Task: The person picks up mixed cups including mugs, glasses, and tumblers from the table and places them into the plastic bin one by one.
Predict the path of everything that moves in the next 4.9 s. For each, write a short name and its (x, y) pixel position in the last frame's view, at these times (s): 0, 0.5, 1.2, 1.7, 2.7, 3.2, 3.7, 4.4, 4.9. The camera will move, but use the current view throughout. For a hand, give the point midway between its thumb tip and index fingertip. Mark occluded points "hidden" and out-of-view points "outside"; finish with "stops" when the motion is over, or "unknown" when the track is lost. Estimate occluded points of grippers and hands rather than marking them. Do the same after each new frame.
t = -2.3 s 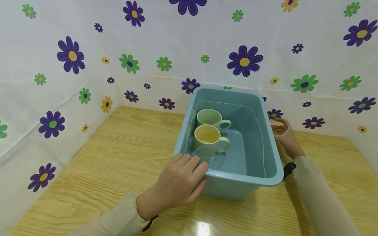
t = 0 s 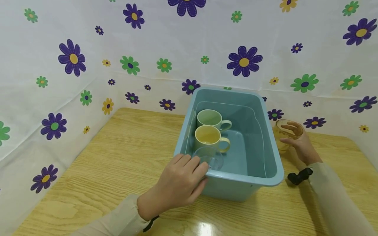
amber glass tumbler: (286, 135) (290, 134) (293, 133) (296, 130) (305, 116) (304, 106) (295, 99) (276, 90) (261, 89)
right hand: (271, 130) (273, 129) (276, 127) (280, 124) (289, 107) (288, 97) (278, 88) (263, 79) (249, 78)

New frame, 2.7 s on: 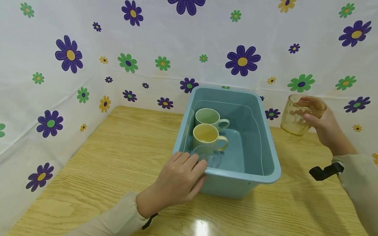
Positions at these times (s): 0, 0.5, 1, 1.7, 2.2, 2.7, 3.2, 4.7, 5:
amber glass tumbler: (302, 115) (300, 106) (292, 98) (274, 89) (259, 88) (248, 88) (237, 90) (226, 98) (226, 105)
right hand: (286, 107) (285, 97) (275, 88) (262, 78) (247, 77) (235, 76) (228, 81) (215, 89) (214, 97)

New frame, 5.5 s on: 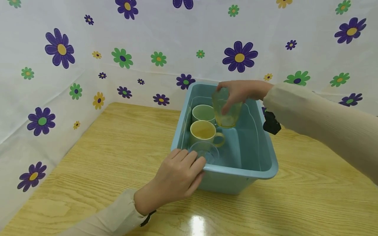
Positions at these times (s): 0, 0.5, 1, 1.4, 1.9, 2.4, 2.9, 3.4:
amber glass tumbler: (227, 108) (231, 113) (229, 118) (228, 122) (228, 128) (230, 132) stops
right hand: (211, 104) (215, 109) (215, 109) (215, 114) (218, 128) (220, 132) (218, 122) (213, 123)

